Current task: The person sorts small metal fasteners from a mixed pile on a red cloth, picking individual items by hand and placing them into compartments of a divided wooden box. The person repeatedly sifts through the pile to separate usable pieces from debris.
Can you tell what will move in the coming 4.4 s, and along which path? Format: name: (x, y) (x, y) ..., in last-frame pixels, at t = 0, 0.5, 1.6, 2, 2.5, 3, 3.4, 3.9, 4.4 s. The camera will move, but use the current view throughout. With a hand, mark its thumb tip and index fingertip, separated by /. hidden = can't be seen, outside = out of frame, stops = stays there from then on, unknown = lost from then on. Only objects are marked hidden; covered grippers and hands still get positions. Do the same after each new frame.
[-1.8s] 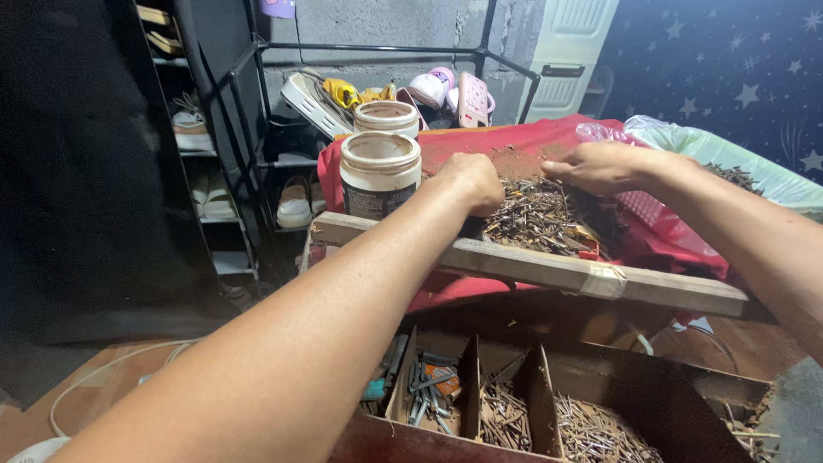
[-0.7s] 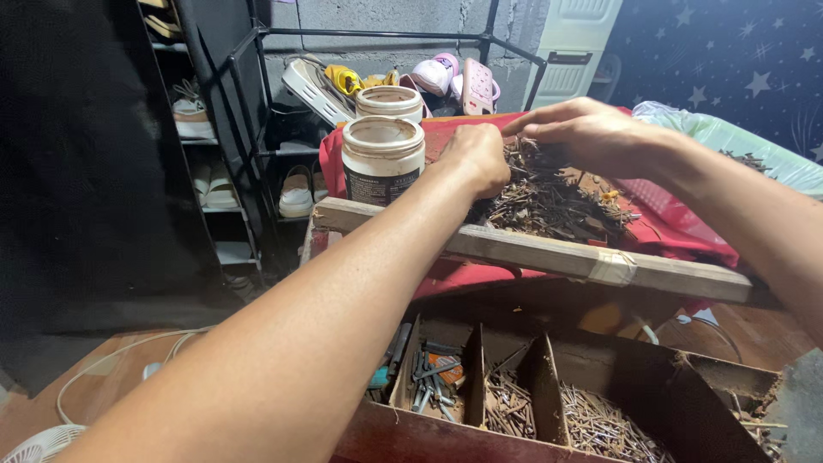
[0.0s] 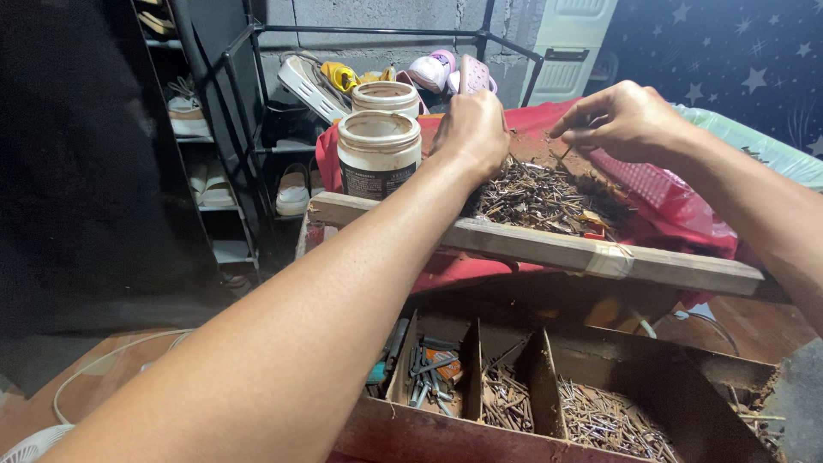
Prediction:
small bunch of metal nails: (566, 150) hidden hidden (550, 160) (558, 135) (553, 140) (553, 131) (573, 115) (558, 141)
left hand: (496, 131)/(497, 132) (493, 126)/(498, 130) (503, 127)/(496, 129) (495, 123)/(489, 126) (493, 129)/(495, 130) (488, 122)/(499, 121) (497, 124)/(508, 125) (475, 150)/(477, 137) (492, 121)/(490, 124)
right hand: (570, 142)/(560, 133) (535, 150)/(534, 149) (543, 166)/(530, 155) (551, 167)/(538, 161) (560, 140)/(561, 140) (543, 124)/(528, 135) (527, 111)/(518, 133) (568, 87)/(567, 103) (534, 113)/(522, 132)

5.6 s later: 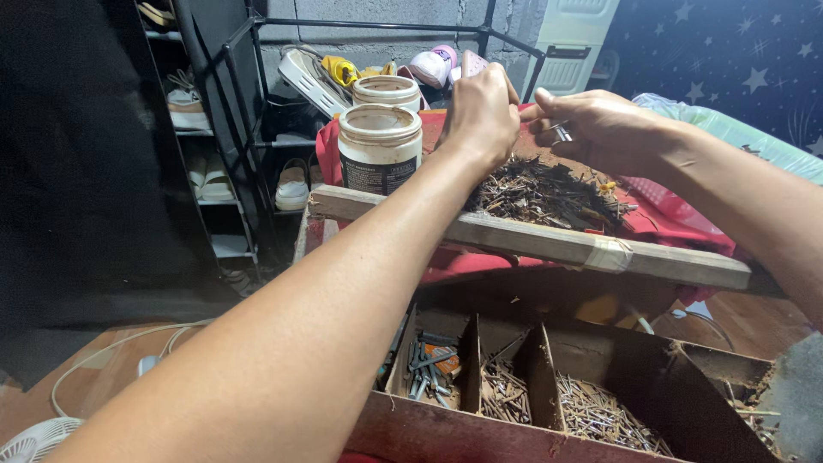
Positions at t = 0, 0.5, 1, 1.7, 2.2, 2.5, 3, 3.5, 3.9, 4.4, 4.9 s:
small bunch of metal nails: (562, 132) (556, 145) (561, 115) (485, 91) (438, 76) (391, 69) hidden hidden hidden hidden hidden
left hand: (507, 106)/(505, 103) (515, 114)/(508, 113) (489, 129)/(485, 124) (502, 143)/(478, 130) (487, 172)/(486, 157) (491, 177)/(491, 161) (486, 177)/(483, 159) (483, 177)/(486, 159) (482, 177)/(483, 161) (499, 106)/(493, 112) (492, 119)/(491, 114)
right hand: (543, 98)/(526, 124) (525, 116)/(522, 137) (557, 97)/(546, 98) (515, 144)/(513, 135) (442, 63)/(438, 68) (389, 45)/(379, 59) (452, 81)/(446, 71) (536, 146)/(522, 135) (535, 154)/(532, 144) (511, 102)/(504, 122) (519, 147)/(512, 133)

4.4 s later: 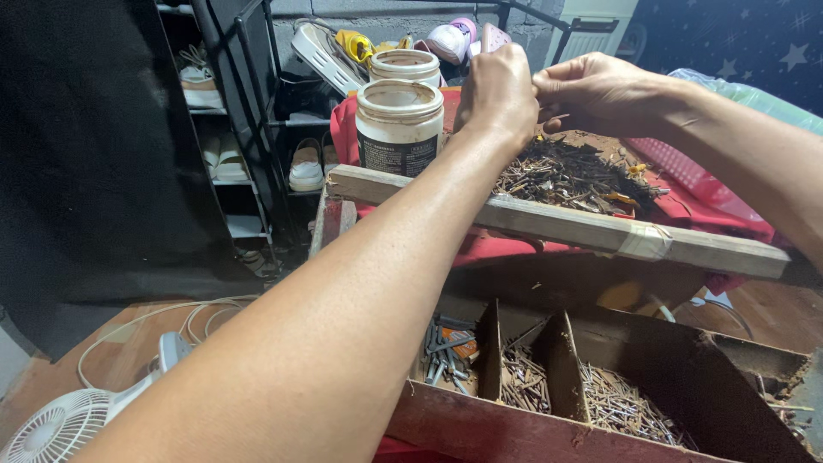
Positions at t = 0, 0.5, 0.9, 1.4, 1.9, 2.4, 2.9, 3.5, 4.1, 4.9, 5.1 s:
small bunch of rusty nails: (556, 118) (554, 114) (554, 111) (553, 107) (590, 110) (588, 105) (577, 105) (578, 100) (586, 98) stops
left hand: (522, 84)/(515, 91) (514, 98)/(513, 92) (511, 103)/(512, 93) (504, 115)/(504, 103) (512, 117)/(510, 102) (524, 62)/(530, 74) (540, 81)/(541, 79) (547, 95)/(531, 84) (536, 129)/(516, 98) (513, 128)/(513, 110) (516, 155)/(511, 130)
right hand: (536, 79)/(527, 100) (540, 128)/(533, 113) (540, 126)/(534, 116) (552, 112)/(552, 110) (581, 82)/(570, 99) (575, 74)/(556, 92) (560, 82)/(548, 89) (582, 58)/(553, 79) (595, 60)/(569, 77) (579, 74)/(565, 86) (581, 73)/(568, 84)

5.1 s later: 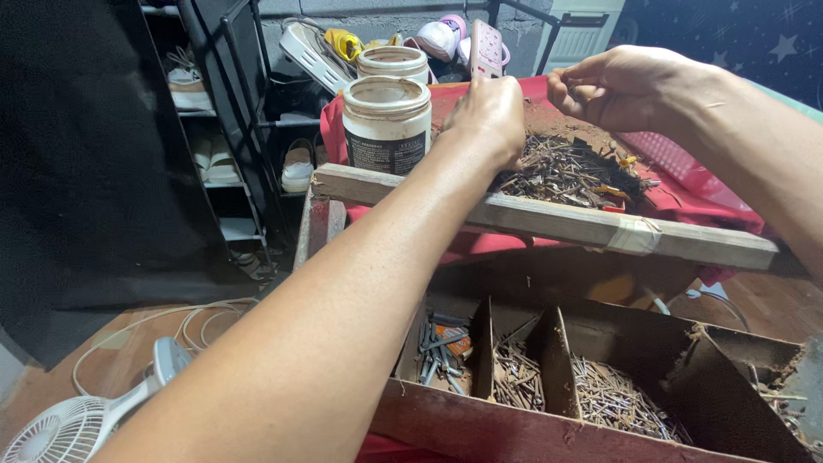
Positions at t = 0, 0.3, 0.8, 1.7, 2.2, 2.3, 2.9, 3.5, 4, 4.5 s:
small bunch of rusty nails: (575, 94) (575, 95) (574, 95) (573, 95) (559, 106) (554, 109) (554, 105) (572, 104) (586, 102) hidden
left hand: (504, 151)/(499, 126) (511, 169)/(510, 131) (502, 150)/(513, 135) (504, 145)/(513, 135) (522, 95)/(529, 86) (514, 95)/(518, 85) (520, 96)/(509, 72) (500, 96)/(497, 96) (492, 128)/(491, 118) (489, 160)/(494, 140)
right hand: (568, 68)/(556, 80) (567, 67)/(555, 79) (564, 69)/(552, 80) (562, 68)/(550, 79) (543, 75)/(533, 93) (541, 81)/(534, 97) (536, 84)/(525, 95) (590, 60)/(596, 61) (569, 85)/(560, 107) (567, 97)/(561, 113)

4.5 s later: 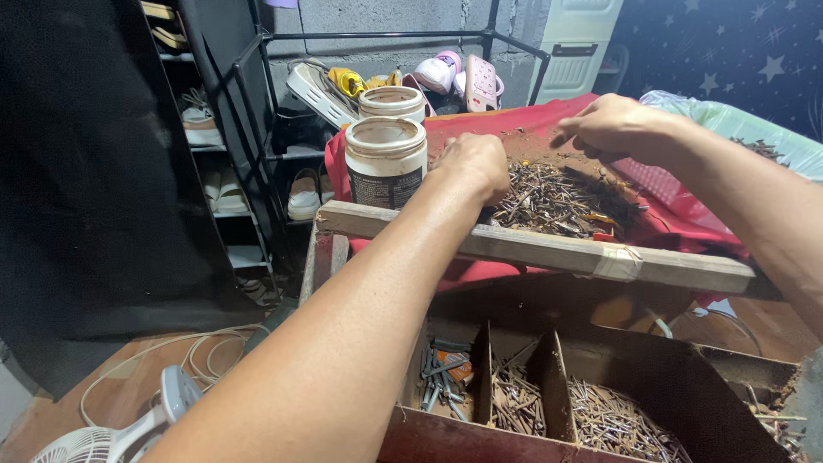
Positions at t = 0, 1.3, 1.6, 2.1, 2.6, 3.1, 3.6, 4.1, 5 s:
small bunch of rusty nails: hidden (594, 130) (601, 124) (588, 125) (573, 127) (565, 133) (579, 124) (576, 112) (396, 114)
left hand: (483, 190)/(488, 170) (489, 169)/(492, 159) (489, 171)/(492, 159) (499, 179)/(516, 158) (529, 137)/(519, 135) (500, 110)/(505, 111) (486, 112)/(486, 92) (491, 156)/(490, 137) (547, 193)/(526, 179)
right hand: (556, 128)/(552, 142) (590, 108)/(575, 122) (604, 111)/(596, 121) (588, 106)/(574, 110) (556, 111)/(539, 122) (552, 115)/(530, 124) (558, 103)/(550, 112) (585, 76)/(565, 92) (412, 13)/(363, 84)

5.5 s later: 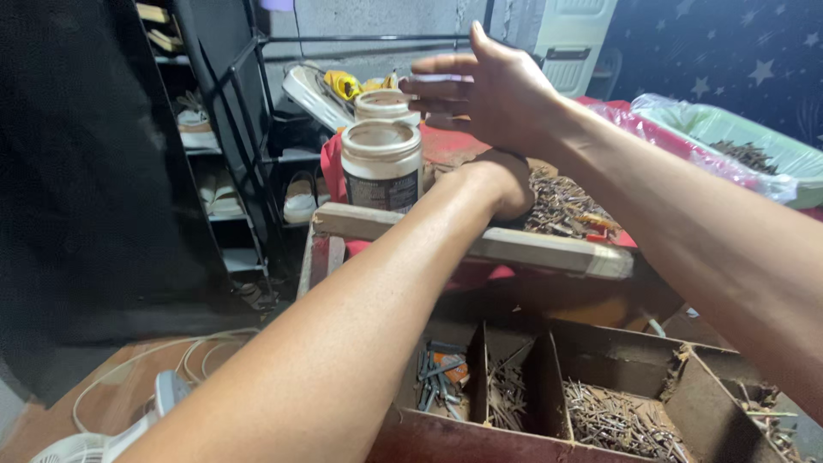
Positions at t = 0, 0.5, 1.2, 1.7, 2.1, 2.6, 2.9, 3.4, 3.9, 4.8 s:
few small rusty fasteners: hidden hidden hidden (556, 142) (550, 146) (541, 152) (536, 155) (527, 158) (551, 156) (538, 161)
left hand: (521, 194)/(518, 191) (499, 184)/(507, 173) (496, 156)/(505, 155) (490, 167)/(497, 157) (494, 183)/(501, 177) (508, 166)/(508, 149) (509, 153)/(507, 141) (504, 135)/(502, 126) (503, 171)/(523, 168) (497, 154)/(498, 144)
right hand: (474, 19)/(415, 68) (537, 149)/(537, 147) (535, 194)/(525, 164) (565, 151)/(568, 141) (547, 150)/(545, 140) (522, 159)/(515, 156) (523, 147)/(529, 164) (524, 151)/(515, 155) (554, 126)/(555, 141) (534, 144)/(523, 160)

